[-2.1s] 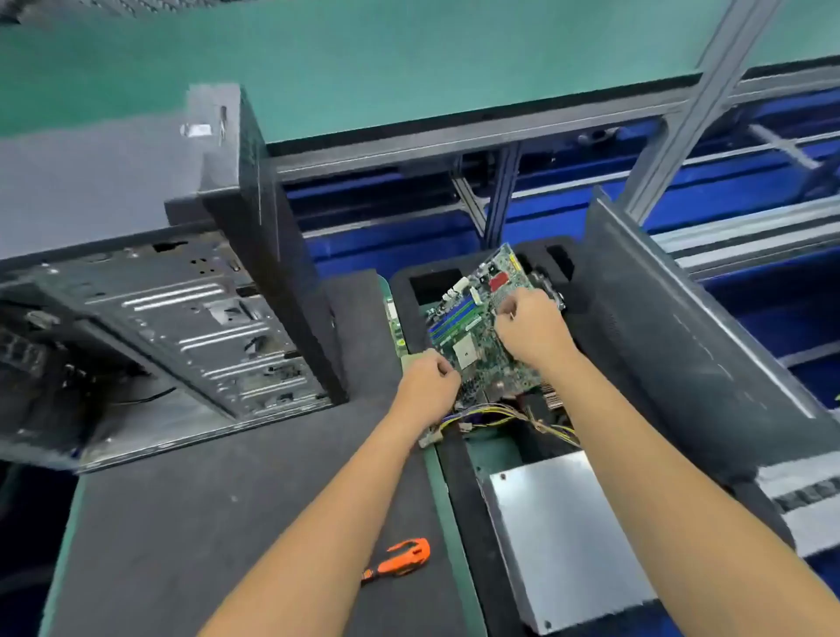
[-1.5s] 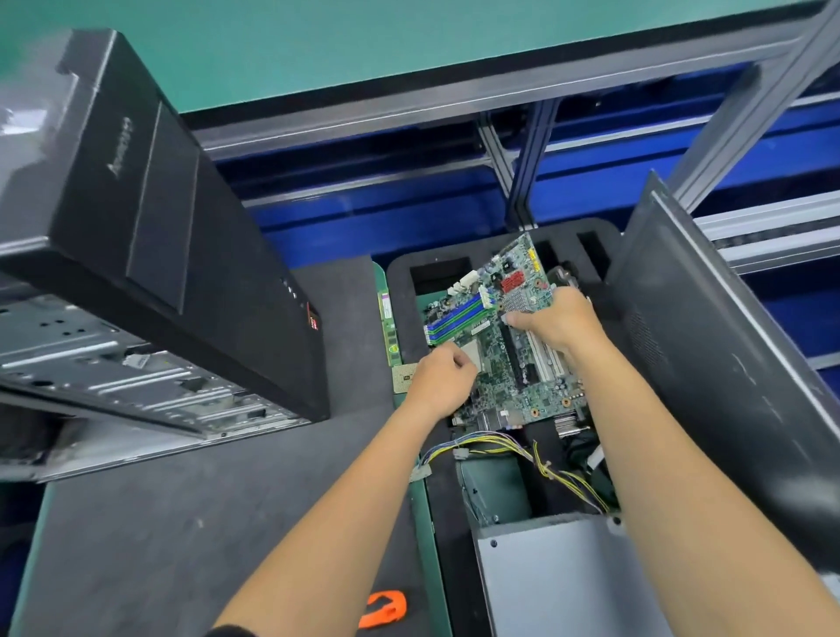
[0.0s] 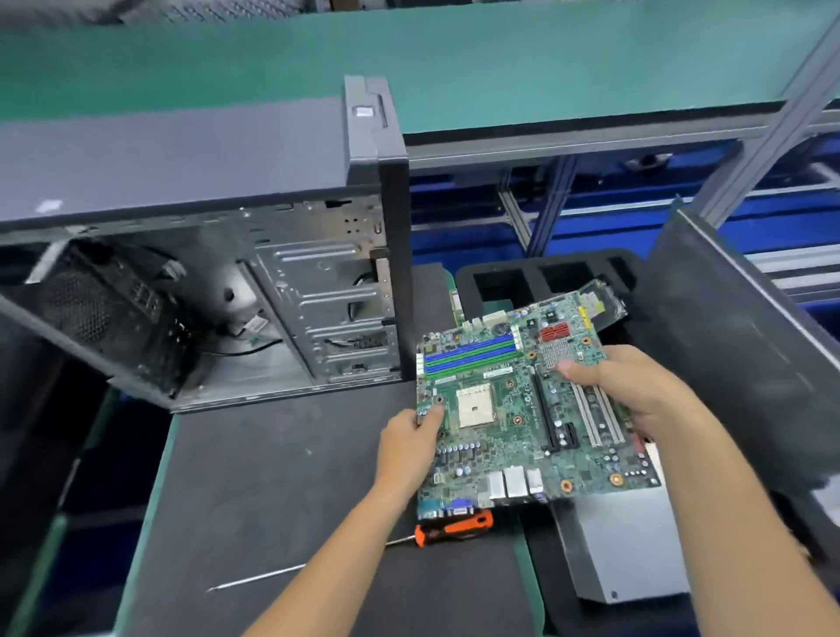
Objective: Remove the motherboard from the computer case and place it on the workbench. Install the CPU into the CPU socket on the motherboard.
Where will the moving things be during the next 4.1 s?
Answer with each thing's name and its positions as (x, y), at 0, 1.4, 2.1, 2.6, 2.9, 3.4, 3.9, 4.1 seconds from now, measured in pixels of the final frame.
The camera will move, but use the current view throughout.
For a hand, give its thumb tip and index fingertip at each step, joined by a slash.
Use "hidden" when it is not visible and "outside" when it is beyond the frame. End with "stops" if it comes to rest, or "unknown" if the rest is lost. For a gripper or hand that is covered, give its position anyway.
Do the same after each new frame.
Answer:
green motherboard: (522, 401) (340, 485) (335, 493) (340, 491) (339, 498) stops
orange-handled screwdriver: (413, 537) (413, 537) (445, 526) (451, 627) (477, 560) (492, 542) (478, 512) (461, 504)
left hand: (436, 401)/(424, 432) (258, 488)/(226, 517) (256, 487)/(228, 510) (258, 489)/(243, 499) (264, 498)/(230, 504) (279, 476)/(272, 482) (376, 448)/(374, 456) (403, 439)/(400, 445)
right hand: (548, 357)/(569, 347) (377, 442)/(421, 431) (441, 556)/(434, 540) (478, 630)/(458, 618) (507, 572)/(492, 568) (510, 583)/(510, 578) (489, 546)/(488, 547) (463, 531)/(474, 533)

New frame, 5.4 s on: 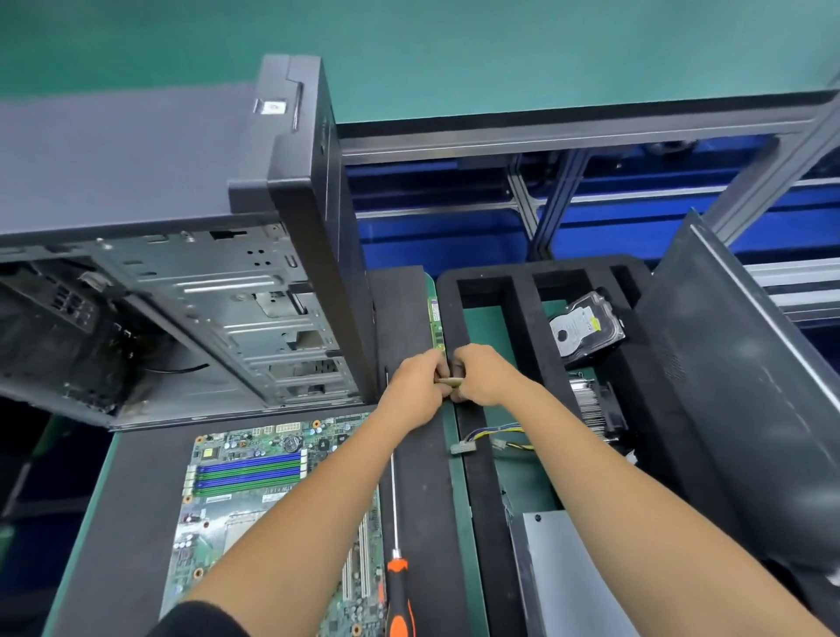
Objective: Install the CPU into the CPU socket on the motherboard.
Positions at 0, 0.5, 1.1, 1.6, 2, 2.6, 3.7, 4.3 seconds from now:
square CPU chip: (450, 381) (361, 474) (247, 522) (246, 534) (249, 524) (249, 497) (239, 511) (208, 510)
left hand: (444, 387)/(442, 376) (343, 460)/(351, 470) (222, 502)/(230, 515) (223, 503)/(228, 520) (220, 497)/(229, 517) (225, 474)/(235, 477) (195, 499)/(196, 511) (184, 500)/(214, 497)
right hand: (455, 398)/(459, 377) (360, 494)/(369, 473) (242, 545)/(239, 502) (237, 532)/(232, 513) (235, 511)/(247, 482) (247, 493)/(248, 484) (235, 490)/(228, 483) (206, 513)/(204, 503)

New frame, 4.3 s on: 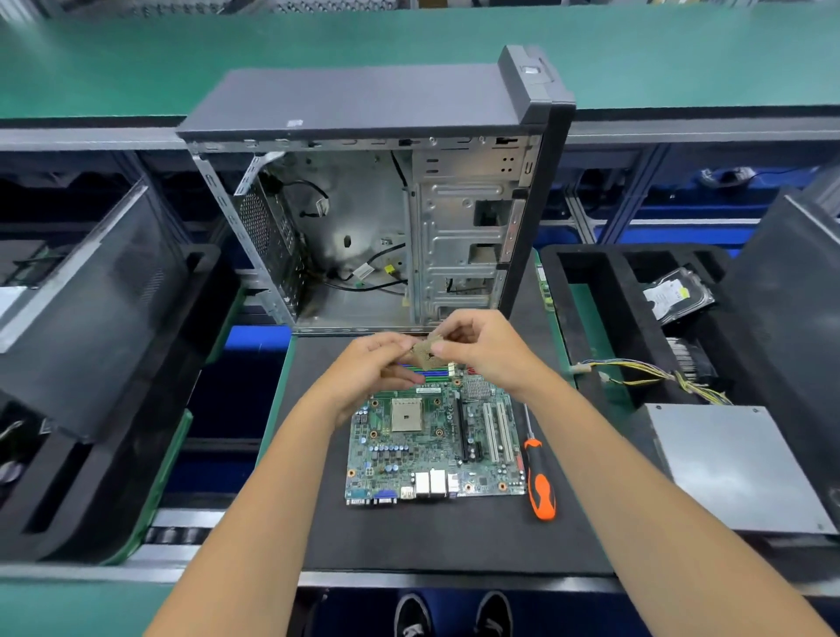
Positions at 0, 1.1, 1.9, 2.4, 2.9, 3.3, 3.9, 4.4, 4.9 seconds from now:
square CPU chip: (427, 352) (404, 407) (403, 409) (407, 411) (405, 413) (405, 416) (408, 417) stops
left hand: (411, 342)/(425, 347) (416, 423)/(419, 381) (417, 426)/(417, 386) (422, 429)/(419, 386) (419, 427)/(415, 392) (416, 431)/(409, 401) (411, 419)/(402, 409) stops
right hand: (431, 348)/(431, 341) (418, 439)/(430, 414) (420, 374)/(425, 376) (418, 376)/(420, 381) (419, 382)/(412, 388) (418, 397)/(414, 401) (424, 406)/(415, 405) (411, 412)/(422, 417) (409, 425)/(427, 414)

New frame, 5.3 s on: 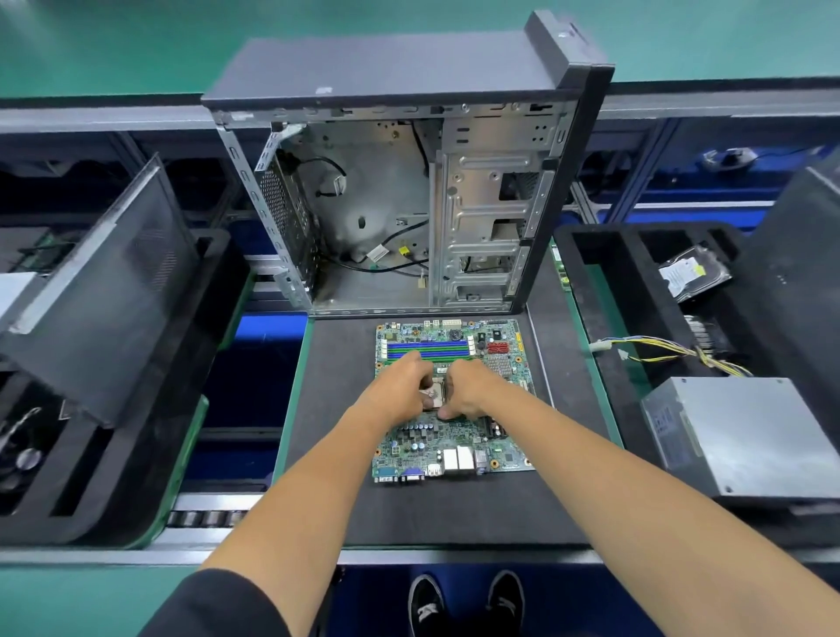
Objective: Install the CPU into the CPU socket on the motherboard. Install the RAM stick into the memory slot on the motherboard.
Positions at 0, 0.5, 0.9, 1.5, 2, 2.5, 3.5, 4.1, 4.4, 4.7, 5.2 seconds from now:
left hand: (428, 399)/(424, 387) (428, 402)/(425, 377) (426, 382)/(413, 382) (425, 385)/(407, 366) (423, 382)/(406, 362) (417, 370)/(421, 360) (606, 326)/(606, 326) (595, 333)/(601, 333) (557, 339)/(561, 337) (542, 344)/(544, 345) (564, 340)/(566, 339)
right hand: (441, 414)/(455, 400) (437, 416)/(458, 398) (433, 384)/(451, 397) (432, 389)/(455, 382) (438, 412)/(451, 389) (462, 368)/(483, 388) (634, 324)/(641, 325) (619, 331)/(620, 334) (576, 336)/(570, 339) (563, 343)/(559, 345) (592, 335)/(585, 341)

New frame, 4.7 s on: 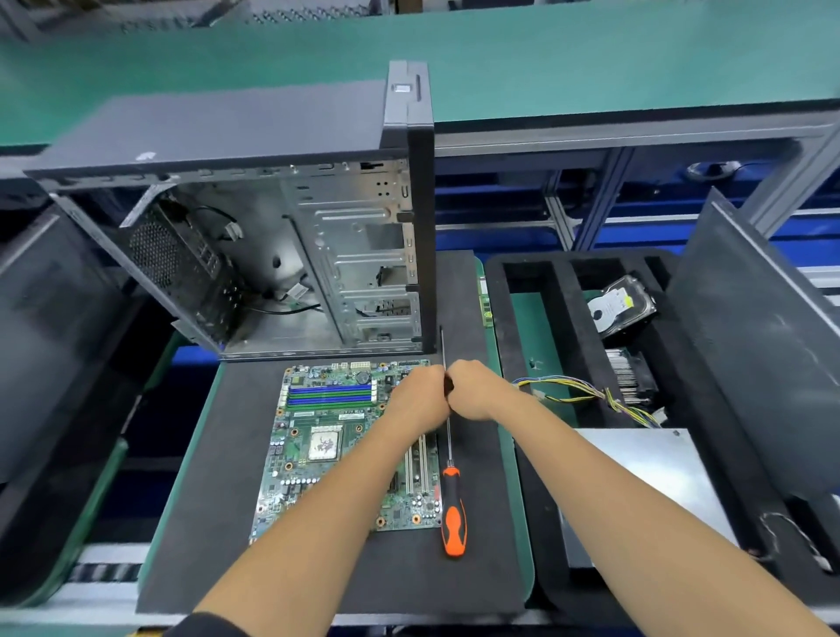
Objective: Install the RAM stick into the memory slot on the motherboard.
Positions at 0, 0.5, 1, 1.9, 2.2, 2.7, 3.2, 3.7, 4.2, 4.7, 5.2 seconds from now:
green RAM stick: (484, 302) (484, 302) (484, 302) (484, 286) (488, 289) (492, 309) (487, 370) (376, 381) (324, 365) (351, 354) (357, 363)
left hand: (437, 392)/(441, 393) (463, 386)/(468, 384) (486, 323)/(486, 311) (491, 317)/(490, 306) (488, 317)/(492, 303) (493, 324)/(499, 323) (475, 355)/(459, 340) (339, 369)/(338, 375) (285, 350)/(281, 365) (290, 384)/(287, 380) (278, 385)/(282, 384)
right hand: (459, 390)/(454, 393) (492, 381)/(485, 387) (501, 308)/(496, 307) (498, 299)/(496, 302) (495, 299)/(496, 302) (501, 312)/(513, 311) (496, 368)/(509, 361) (383, 380)/(387, 383) (336, 369)/(340, 361) (362, 368)/(364, 361) (378, 375)/(371, 374)

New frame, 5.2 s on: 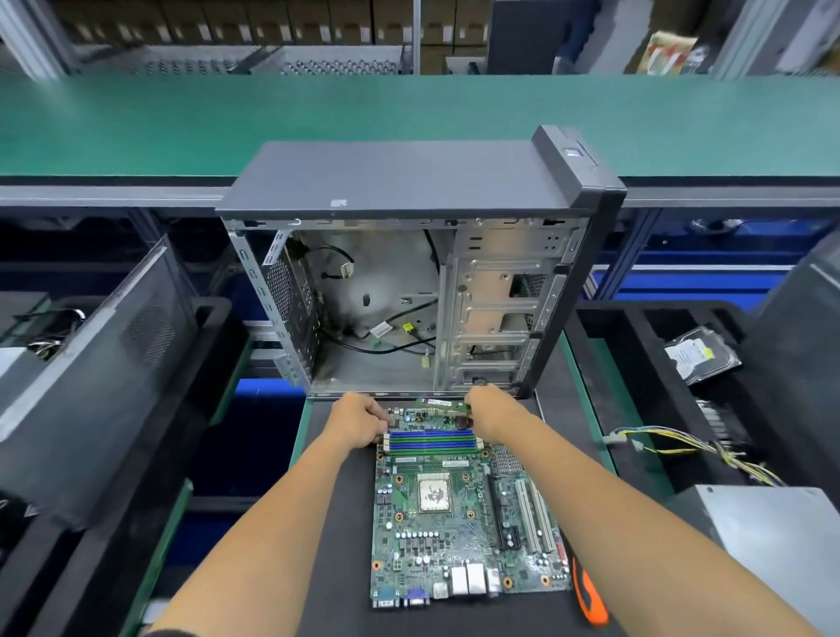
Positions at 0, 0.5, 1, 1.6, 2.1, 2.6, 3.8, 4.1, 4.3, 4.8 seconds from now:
green RAM stick: (453, 406) (427, 413) (428, 427) (427, 429) (428, 429) stops
left hand: (379, 427)/(388, 426) (402, 404)/(409, 399) (404, 423)/(409, 421) (406, 425)/(408, 422) (404, 426)/(407, 424) (410, 424)/(407, 424) (404, 434)/(402, 431) (409, 428)/(407, 428) (407, 431)/(406, 428) (407, 430)/(398, 425)
right hand: (485, 420)/(478, 419) (451, 415)/(441, 399) (462, 423)/(450, 422) (462, 422)/(451, 421) (461, 422)/(455, 423) (457, 423)/(453, 423) (454, 426)/(457, 421) (455, 422)/(463, 420) (456, 424)/(465, 424) (457, 424)/(469, 418)

